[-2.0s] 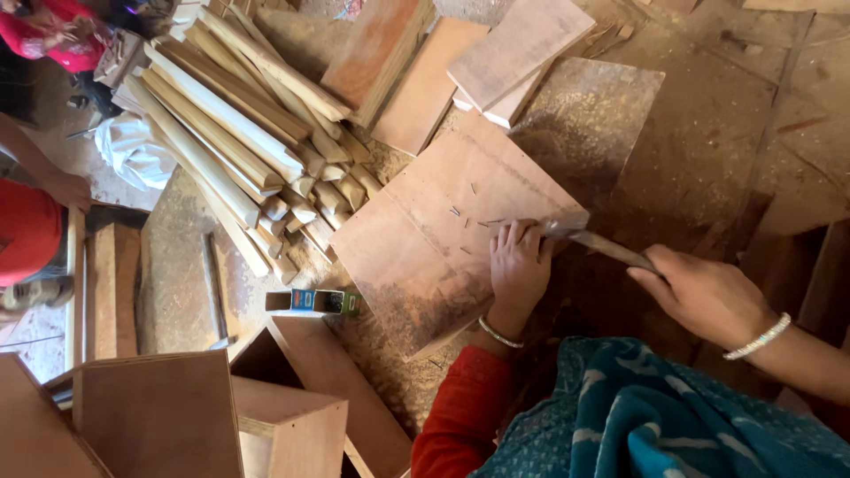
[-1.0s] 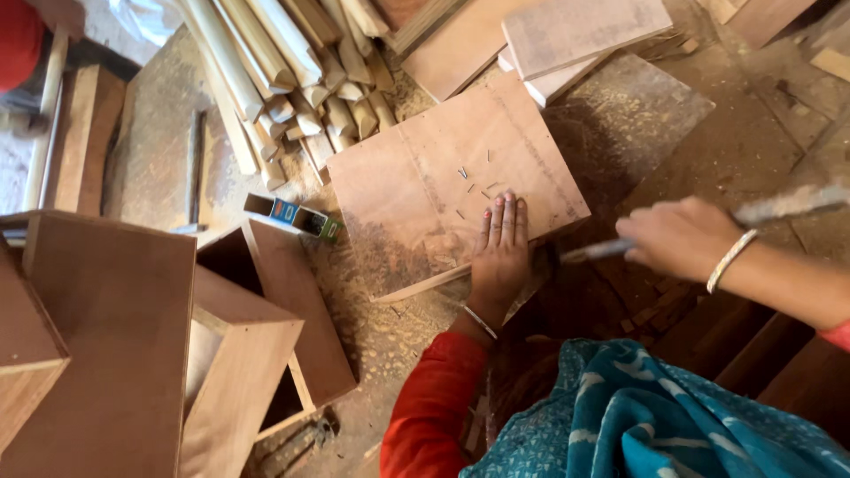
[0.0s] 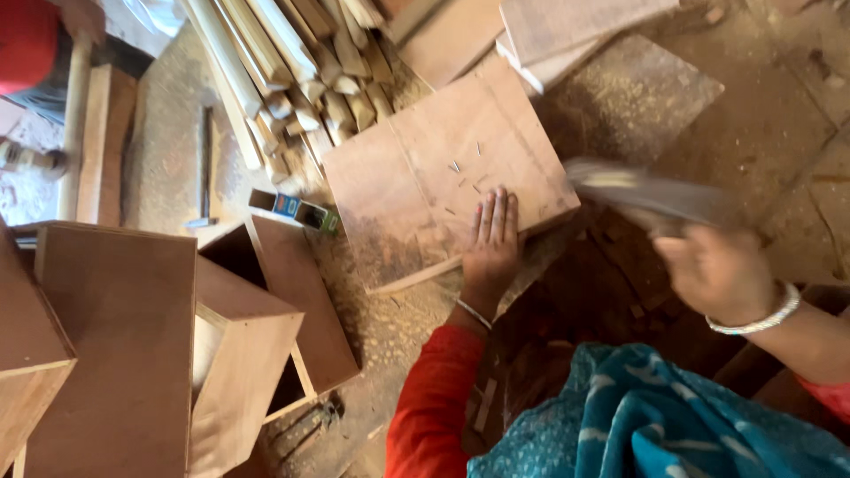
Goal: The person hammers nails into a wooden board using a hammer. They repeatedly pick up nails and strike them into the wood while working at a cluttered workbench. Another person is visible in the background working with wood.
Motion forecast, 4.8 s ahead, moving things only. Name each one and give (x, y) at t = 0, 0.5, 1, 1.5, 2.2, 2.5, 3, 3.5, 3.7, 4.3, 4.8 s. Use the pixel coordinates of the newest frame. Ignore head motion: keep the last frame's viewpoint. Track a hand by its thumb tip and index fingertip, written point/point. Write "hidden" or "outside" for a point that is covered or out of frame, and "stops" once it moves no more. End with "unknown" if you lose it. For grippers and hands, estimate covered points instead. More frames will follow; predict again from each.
hammer with wooden handle: (644, 206) (772, 239) (655, 241) (596, 240) (613, 239) (617, 240) (618, 242) (554, 282) (549, 279) (551, 289) (526, 279)
single small nail: hidden hidden hidden hidden (453, 245) (462, 252) (474, 255) (479, 256) (481, 255) hidden hidden
left hand: (527, 231)/(511, 199) (528, 230)/(511, 198) (533, 231)/(515, 198) (481, 237)/(477, 221) (454, 244)/(456, 239) (462, 250)/(462, 244) (477, 256)/(475, 251) (478, 258)/(474, 252) (478, 258)/(474, 252) (479, 263)/(466, 236) (471, 259)/(461, 229)
right hand: (670, 246)/(671, 244) (678, 260)/(680, 251) (632, 255)/(642, 246) (614, 269)/(634, 277) (621, 274)/(633, 286) (623, 272)/(635, 286) (622, 275)/(635, 289) (572, 310)/(590, 318) (564, 308)/(583, 312) (573, 316)/(595, 312) (552, 296)/(572, 277)

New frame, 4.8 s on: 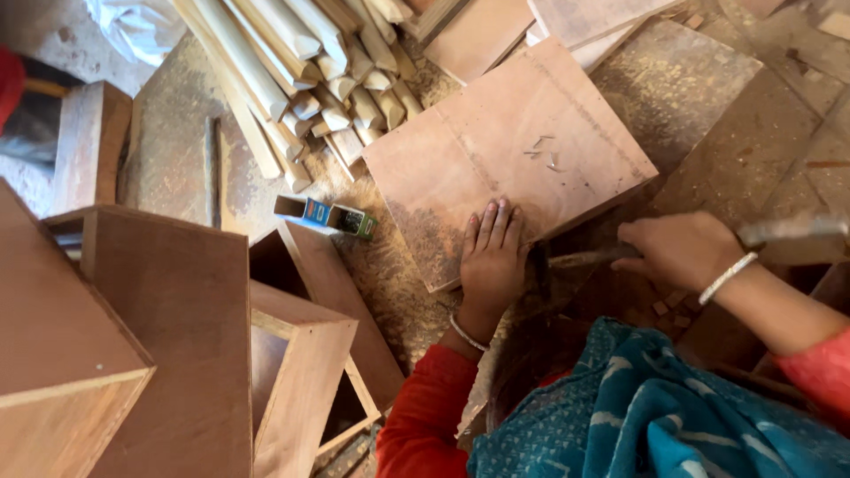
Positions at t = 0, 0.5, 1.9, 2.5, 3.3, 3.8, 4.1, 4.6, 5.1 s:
hammer with wooden handle: (587, 258) (610, 227) (583, 242) (628, 201) (642, 171) (647, 171) (561, 244) (526, 257) (529, 286)
single small nail: hidden hidden hidden (506, 143) (446, 281) (455, 277) (458, 279) (457, 280) hidden
left hand: (527, 241)/(516, 210) (527, 241)/(519, 213) (524, 230)/(515, 205) (508, 152)/(502, 146) (443, 284)/(440, 277) (452, 283)/(450, 277) (457, 284)/(454, 280) (458, 285)/(450, 279) (459, 289)/(439, 258)
right hand: (622, 272)/(638, 251) (643, 259)/(647, 243) (619, 262)/(635, 259) (652, 230)/(667, 241) (669, 206)/(692, 224) (674, 210)/(696, 230) (605, 268)/(614, 260) (557, 275)/(577, 263) (576, 291)/(584, 269)

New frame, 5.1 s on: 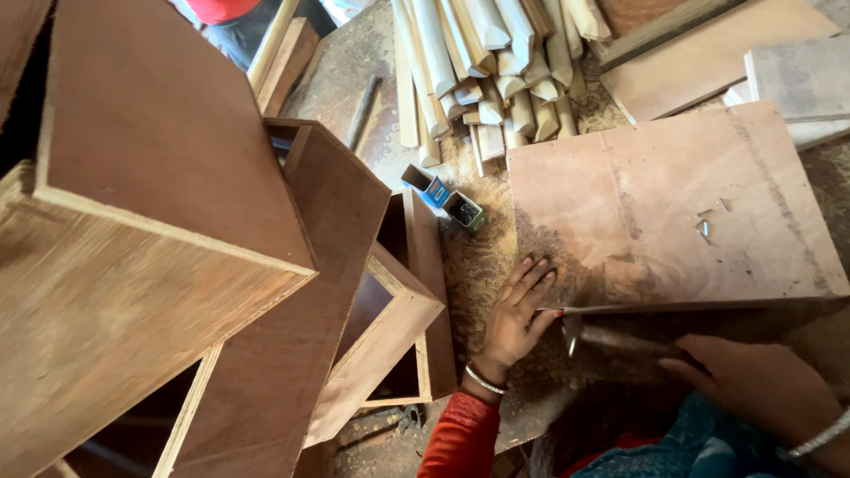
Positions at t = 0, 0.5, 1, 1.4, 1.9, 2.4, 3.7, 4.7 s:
hammer with wooden handle: (624, 343) (633, 307) (741, 315) (636, 299) (657, 321) hidden hidden hidden
left hand: (557, 311)/(553, 274) (556, 312)/(550, 274) (556, 311)/(548, 273) (564, 310)/(552, 272) (566, 303)/(555, 262) (548, 299)/(539, 263) (522, 290)/(526, 301) (480, 222)/(486, 212)
right hand: (678, 371)/(693, 355) (669, 354)/(674, 336) (708, 353)/(684, 328) (697, 349)/(677, 324) (727, 375)/(697, 354) (684, 300)/(682, 298) (683, 260)/(679, 248) (810, 227)/(813, 221)

